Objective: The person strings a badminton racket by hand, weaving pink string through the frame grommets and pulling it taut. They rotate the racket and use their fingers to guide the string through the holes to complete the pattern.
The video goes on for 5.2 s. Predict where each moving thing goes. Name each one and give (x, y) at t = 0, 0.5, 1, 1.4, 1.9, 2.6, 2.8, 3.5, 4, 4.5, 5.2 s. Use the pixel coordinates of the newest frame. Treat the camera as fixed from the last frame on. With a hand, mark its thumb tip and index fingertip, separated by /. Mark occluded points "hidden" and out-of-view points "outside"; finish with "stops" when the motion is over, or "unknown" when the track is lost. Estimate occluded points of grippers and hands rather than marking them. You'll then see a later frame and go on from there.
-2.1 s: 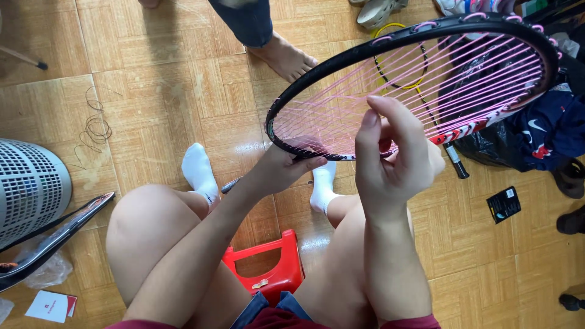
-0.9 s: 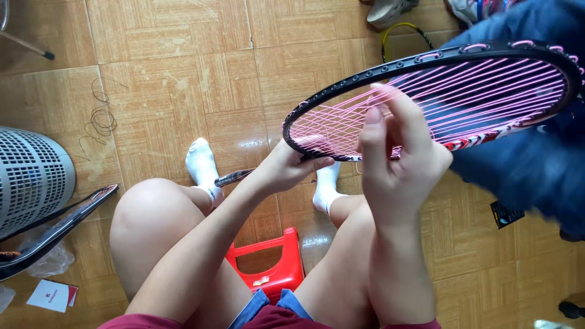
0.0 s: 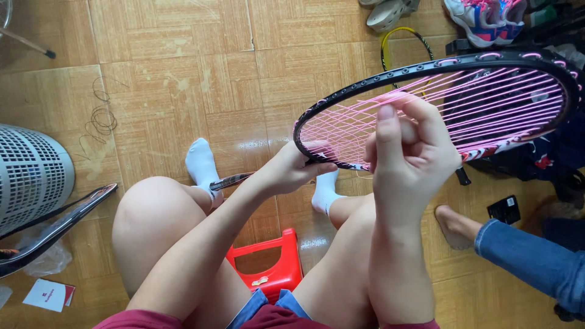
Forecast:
pink racket string: (384, 103) (381, 108) (378, 101) (379, 103) (375, 107) (372, 106) (369, 108) (382, 109) (382, 107) (381, 107) (368, 108)
left hand: (334, 167)/(337, 155) (335, 175)/(336, 168) (336, 169)/(339, 158) (335, 168)/(332, 159) (337, 171)/(339, 163) (336, 167)/(339, 153) (336, 165)/(340, 151) (337, 166)/(336, 156) stops
right hand: (385, 108)/(388, 101) (387, 111)/(390, 102) (381, 104)/(387, 103) (384, 105)/(386, 103) (381, 111)/(385, 106) (378, 108)/(378, 105) (376, 109)/(374, 102) (380, 109)/(391, 101) (384, 107)/(393, 102) (379, 106)/(391, 99) (369, 107)/(371, 111)

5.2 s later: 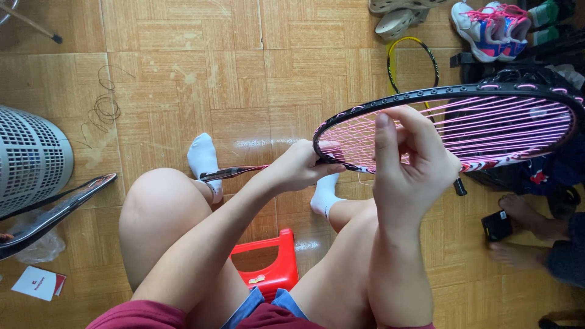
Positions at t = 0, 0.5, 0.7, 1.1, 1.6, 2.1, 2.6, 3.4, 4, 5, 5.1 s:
black and red badminton racket: (425, 131) (422, 132) (423, 134) (421, 134) (414, 123) (359, 94) (419, 151) (434, 96) (432, 87) (441, 76) (408, 54)
pink racket string: (382, 113) (377, 115) (377, 117) (370, 123) (400, 139) (451, 280) (418, 190) (448, 132) (503, 189) (459, 199) (466, 197)
left hand: (342, 169)/(341, 160) (342, 169)/(343, 157) (339, 169)/(340, 160) (338, 166)/(337, 157) (337, 153)/(334, 144) (301, 142)/(293, 134) (318, 186)/(311, 179) (323, 165)/(318, 164) (323, 165)/(315, 164) (318, 164)/(314, 164) (306, 152)/(303, 154)
right hand: (383, 113)/(384, 117) (373, 118)/(376, 112) (375, 117)/(386, 109) (370, 127)/(374, 116) (375, 138)/(403, 129) outside (556, 305)/(557, 298) outside/(584, 295) (547, 224)/(541, 220) (460, 227)/(452, 220) (478, 241)/(469, 235)

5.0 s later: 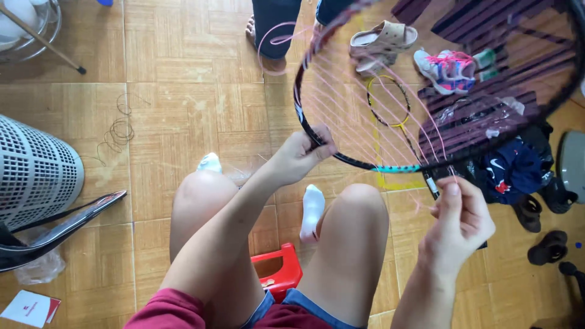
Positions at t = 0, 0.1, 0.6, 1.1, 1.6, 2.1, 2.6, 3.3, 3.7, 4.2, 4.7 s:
black and red badminton racket: (420, 73) (397, 59) (389, 69) (391, 89) (365, 74) (361, 79) (375, 87) (377, 76) (362, 78) (347, 82) (343, 80)
pink racket string: (448, 164) (453, 168) (457, 199) (495, 207) (451, 151) (446, 156) (451, 160) (435, 137) (358, 120) (423, 141) (433, 136)
left hand: (333, 151)/(329, 152) (323, 139)/(320, 144) (315, 144)/(312, 146) (319, 153)/(315, 154) (316, 142)/(314, 147) (313, 143)/(310, 147) (316, 148)/(312, 151) (317, 147)/(313, 148) (313, 150)/(311, 149) stops
right hand: (453, 186)/(446, 183) (469, 201)/(461, 198) (505, 240)/(498, 239) (487, 216)/(486, 217) (466, 149)/(471, 150) (459, 153)/(470, 160) (447, 158)/(467, 159) (437, 136)/(444, 139) (501, 140)/(531, 129) (425, 150)/(437, 140) (433, 140)/(445, 139)

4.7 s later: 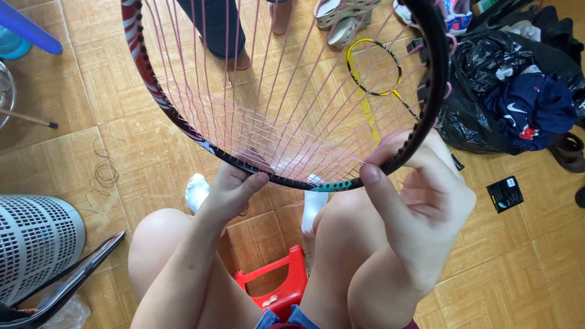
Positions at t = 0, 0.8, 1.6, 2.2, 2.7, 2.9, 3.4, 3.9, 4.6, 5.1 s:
black and red badminton racket: (283, 82) (295, 82) (315, 88) (314, 89) (299, 84) (280, 78) (300, 86) (301, 88) (312, 89) (321, 95)
pink racket string: (360, 162) (374, 145) (382, 135) (374, 138) (378, 164) (391, 166) (360, 160) (362, 152) (362, 154) (365, 166)
right hand: (362, 166)/(374, 165) (379, 139)/(391, 143) (381, 138)/(389, 121) (378, 137)/(384, 121) (386, 171)/(398, 163) (404, 177)/(414, 175) (361, 165)/(370, 159) (364, 159)/(372, 157) (367, 166)/(376, 165) (377, 192)/(372, 180)

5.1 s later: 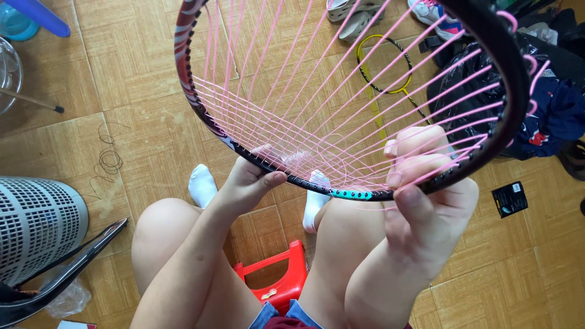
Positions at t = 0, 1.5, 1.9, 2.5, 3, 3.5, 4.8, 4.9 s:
black and red badminton racket: (336, 90) (339, 92) (345, 91) (345, 94) (344, 90) (345, 91) (361, 105) (361, 105)
pink racket string: (389, 169) (393, 148) (404, 143) (395, 149) (391, 141) (383, 145) (395, 144) (398, 140)
right hand: (403, 198)/(395, 183) (395, 145)/(403, 159) (407, 142)/(413, 151) (395, 153)/(404, 150) (393, 147)/(394, 122) (388, 149)/(393, 142) (393, 151)/(408, 148) (399, 145)/(411, 143)

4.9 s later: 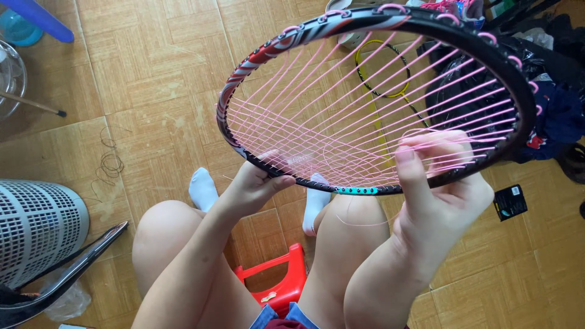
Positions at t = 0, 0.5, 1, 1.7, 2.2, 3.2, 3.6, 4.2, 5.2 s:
black and red badminton racket: (361, 110) (364, 111) (364, 111) (373, 126) (376, 135) (373, 125) (374, 130) (383, 141) (396, 139)
pink racket string: (399, 143) (402, 142) (393, 143) (406, 171) (410, 183) (408, 148) (402, 159) (430, 201) (418, 195)
left hand: (291, 180)/(294, 168) (291, 180)/(295, 169) (292, 180)/(296, 168) (295, 182)/(300, 171) (298, 182)/(302, 172) (299, 179)/(303, 169) (298, 180)/(303, 168) (302, 181)/(306, 170) (304, 182)/(300, 177)
right hand: (400, 149)/(411, 147) (400, 156)/(404, 131) (399, 153)/(402, 140) (411, 189)/(418, 179) (413, 192)/(425, 187) (411, 155)/(422, 142) (411, 169)/(417, 160) (445, 217)/(442, 201) (418, 198)/(449, 191)

